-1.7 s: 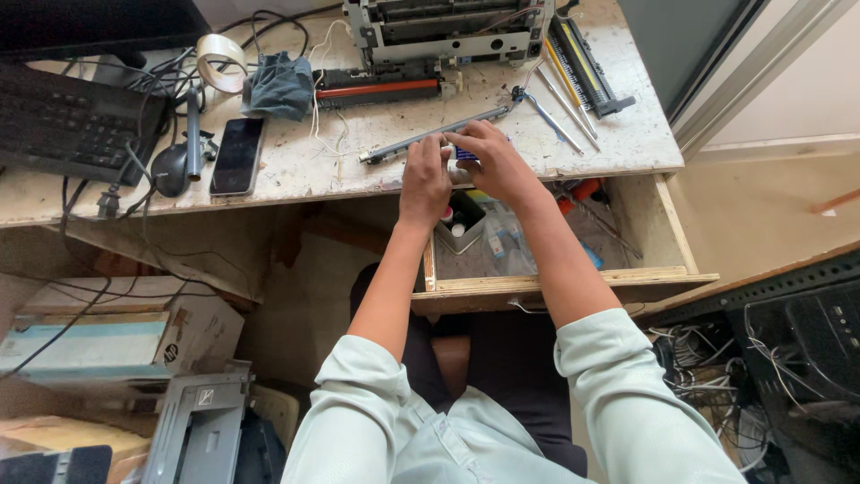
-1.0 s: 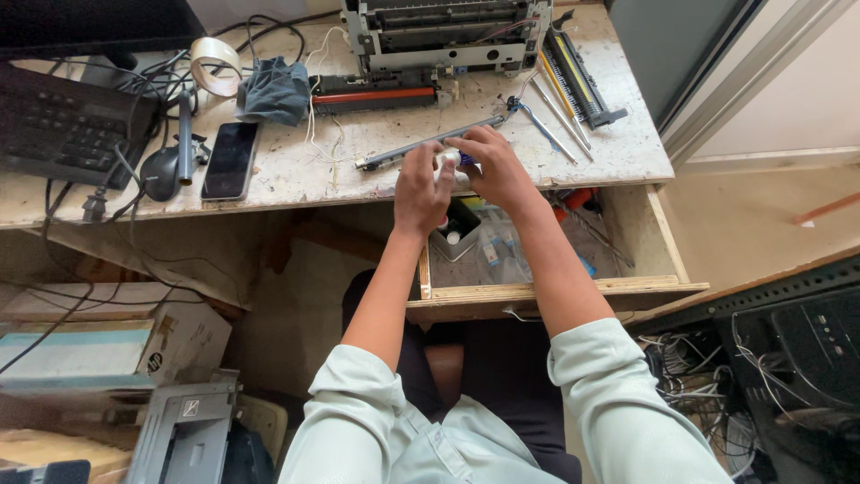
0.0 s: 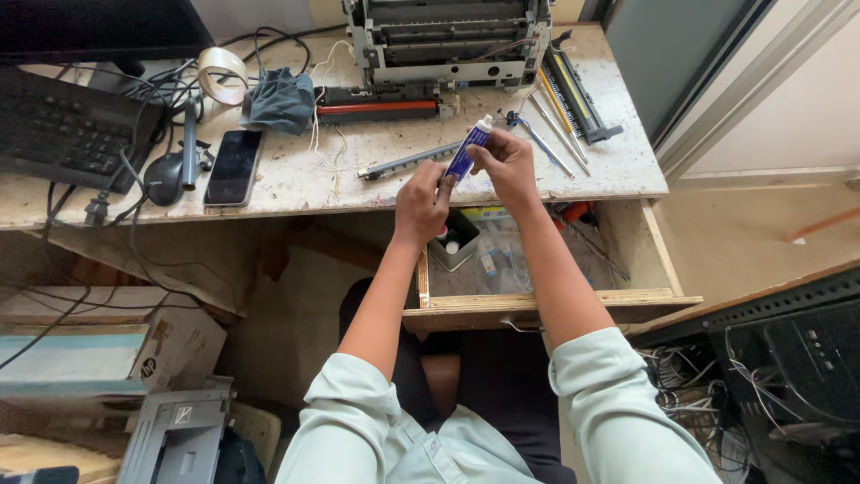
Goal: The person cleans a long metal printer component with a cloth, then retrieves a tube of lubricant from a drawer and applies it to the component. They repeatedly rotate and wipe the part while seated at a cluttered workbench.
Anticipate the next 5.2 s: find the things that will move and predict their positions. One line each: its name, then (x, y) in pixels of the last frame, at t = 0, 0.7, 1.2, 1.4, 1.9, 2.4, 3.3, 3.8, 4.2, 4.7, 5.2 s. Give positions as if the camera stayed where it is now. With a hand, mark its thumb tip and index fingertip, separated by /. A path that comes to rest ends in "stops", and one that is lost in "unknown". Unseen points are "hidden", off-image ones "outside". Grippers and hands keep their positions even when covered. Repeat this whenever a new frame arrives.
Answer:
blue and white lubricant tube: (468, 151) (448, 136) (450, 134) (447, 129) (450, 136) (449, 140) (443, 146) (448, 147) (450, 143) (447, 152) (445, 152)
left hand: (452, 175)/(448, 178) (448, 175)/(444, 177) (446, 164)/(443, 174) (449, 162)/(439, 174) (448, 170)/(445, 174) (449, 171)/(449, 172) (445, 168)/(451, 164) (451, 167)/(452, 175) (450, 162)/(452, 173) (449, 164)/(453, 159) (444, 164)/(449, 168)
right hand: (469, 149)/(469, 137) (460, 160)/(456, 164) (453, 173)/(451, 170) (454, 159)/(456, 174) (454, 161)/(455, 167) (455, 160)/(451, 166) (455, 166)/(456, 172) (459, 166)/(448, 169) (460, 161)/(451, 166) (459, 164)/(451, 168) (453, 167)/(448, 168)

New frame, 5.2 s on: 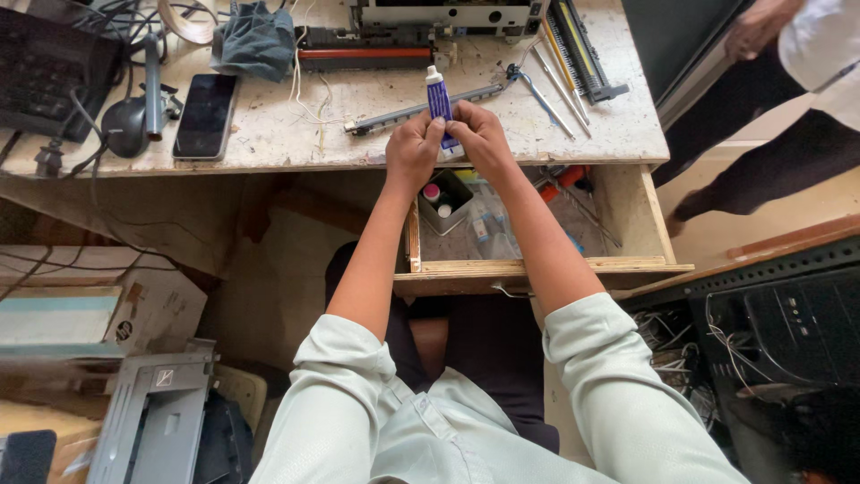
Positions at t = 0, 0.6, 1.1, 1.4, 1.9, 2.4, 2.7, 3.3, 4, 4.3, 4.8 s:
blue and white lubricant tube: (439, 105) (442, 111) (442, 109) (437, 105) (453, 101) (455, 116) (454, 118) (452, 120) (451, 103) (455, 105) (459, 111)
left hand: (439, 118)/(443, 123) (443, 123)/(446, 116) (440, 120)/(446, 114) (439, 116)/(444, 116) (450, 117)/(454, 113) (462, 121)/(459, 113) (458, 124)/(449, 122) (457, 126)/(449, 117) (460, 111)/(455, 109) (455, 116)/(450, 115) (459, 113)/(449, 120)
right hand: (448, 122)/(442, 123) (452, 123)/(449, 125) (450, 123)/(446, 121) (450, 122)/(447, 124) (457, 119)/(456, 110) (467, 114)/(470, 95) (465, 114)/(468, 110) (466, 118)/(463, 113) (466, 118)/(464, 114) (468, 114)/(465, 114) (469, 121)/(466, 121)

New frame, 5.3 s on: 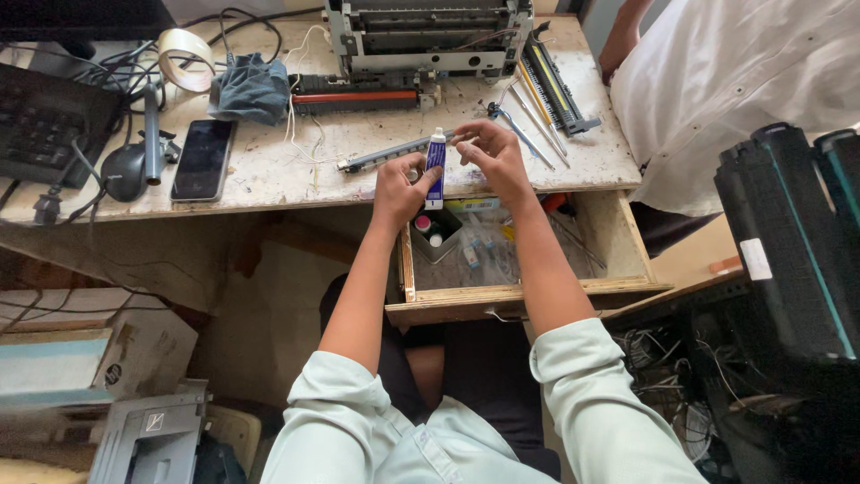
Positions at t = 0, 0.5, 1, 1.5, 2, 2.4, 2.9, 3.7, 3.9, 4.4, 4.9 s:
blue and white lubricant tube: (435, 169) (437, 181) (435, 179) (433, 182) (434, 181) (434, 182) (433, 179) (432, 182) (436, 179) (312, 158) (279, 173)
left hand: (438, 170)/(432, 170) (441, 180)/(434, 179) (438, 181)/(433, 177) (435, 182)/(432, 178) (436, 181)/(432, 178) (435, 182)/(432, 179) (434, 180)/(432, 179) (435, 181)/(428, 181) (437, 181)/(430, 180) (316, 161)/(318, 162) (262, 152)/(234, 160)
right hand: (458, 145)/(456, 131) (450, 159)/(447, 134) (446, 165)/(445, 138) (446, 164)/(446, 139) (447, 165)/(447, 140) (447, 166)/(448, 140) (447, 165)/(447, 139) (445, 168)/(450, 147) (447, 165)/(466, 141) (459, 153)/(473, 135) (457, 159)/(467, 144)

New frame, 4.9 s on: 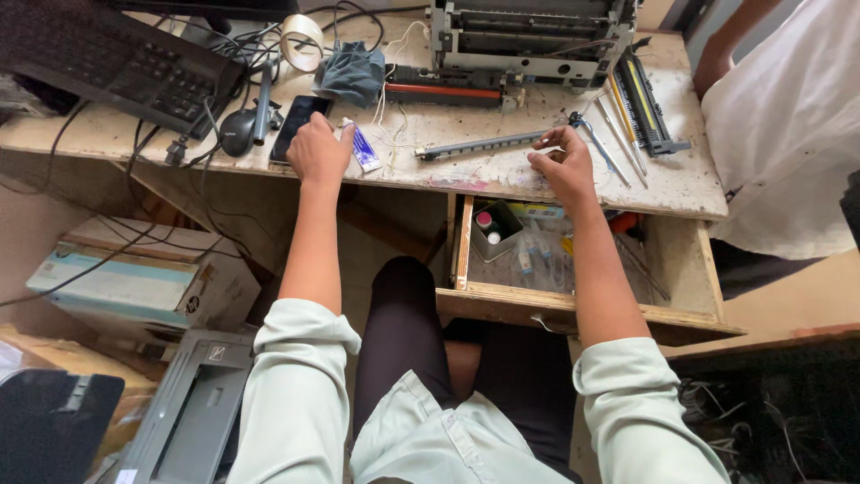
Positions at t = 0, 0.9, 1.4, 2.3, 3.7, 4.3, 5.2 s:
long grey metal printer component: (492, 142) (492, 142) (490, 133) (483, 129) stops
left hand: (350, 127)/(325, 131) (430, 171)/(423, 135) (432, 153)/(430, 126) (440, 149)/(425, 126) stops
right hand: (531, 155)/(543, 141) (542, 150)/(543, 135) (546, 148)/(547, 133) (561, 138)/(560, 119) (452, 160)/(445, 134) (552, 140)/(542, 121) (495, 157)/(483, 132)

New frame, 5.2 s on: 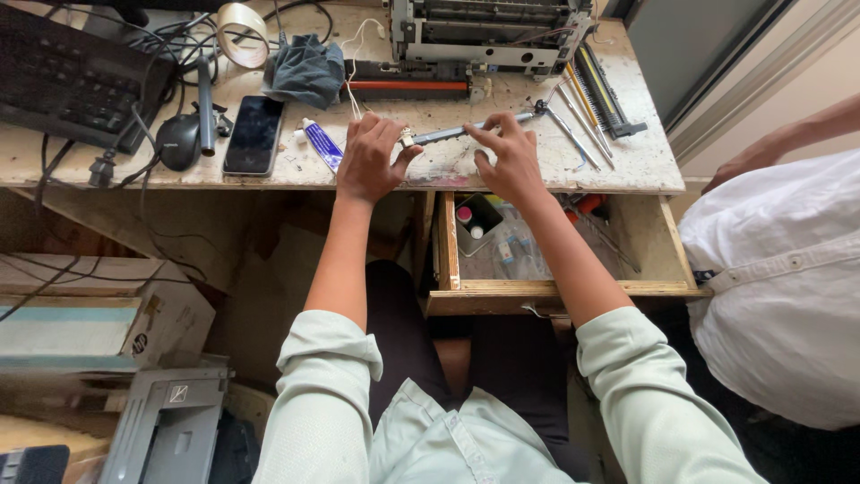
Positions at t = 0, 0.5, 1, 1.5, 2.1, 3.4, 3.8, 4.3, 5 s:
left hand: (423, 150)/(405, 127) (422, 150)/(403, 127) (423, 149)/(404, 126) (423, 150)/(402, 128) (422, 152)/(403, 128) (422, 144)/(399, 137) (421, 142)/(395, 143) (419, 143)/(403, 131) (415, 159)/(405, 142)
right hand: (479, 154)/(466, 129) (449, 160)/(428, 133) (446, 168)/(435, 133) (446, 174)/(431, 137) (442, 171)/(431, 133) (445, 181)/(423, 136) (485, 153)/(469, 127) (492, 150)/(488, 127) (479, 144)/(497, 98)

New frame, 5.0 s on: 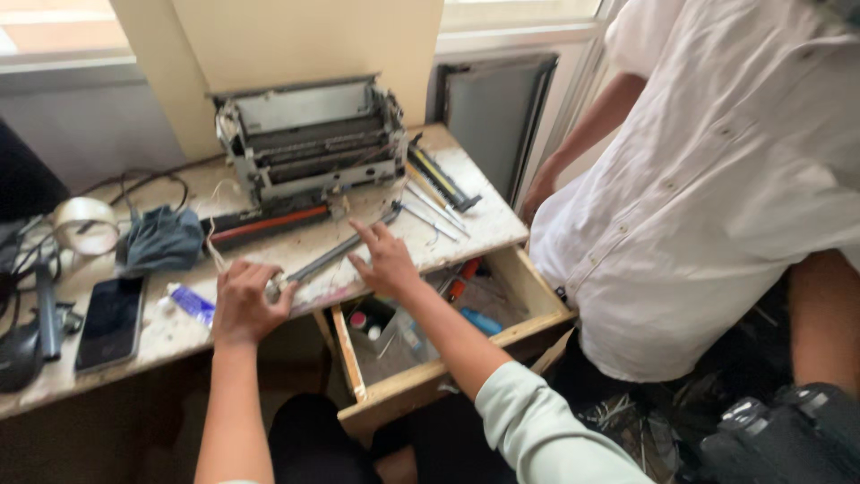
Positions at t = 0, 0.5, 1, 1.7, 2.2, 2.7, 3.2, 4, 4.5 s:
long grey metal printer component: (336, 251) (402, 205) (402, 205) (402, 205) (402, 205) (402, 205) (402, 205) (353, 238) (341, 243)
left hand: (293, 287)/(280, 275) (360, 124)/(332, 95) (685, 66)/outside (709, 130)/outside (716, 129)/outside (696, 109)/outside (328, 243)/(294, 200) (288, 291)/(266, 270) (296, 277)/(281, 263)
right hand: (349, 257)/(351, 217) (352, 256)/(365, 217) (362, 252)/(373, 217) (362, 251)/(367, 239) (358, 249)/(367, 230) (362, 253)/(369, 237) (354, 257)/(373, 216) (352, 255)/(371, 213) (347, 259)/(363, 219)

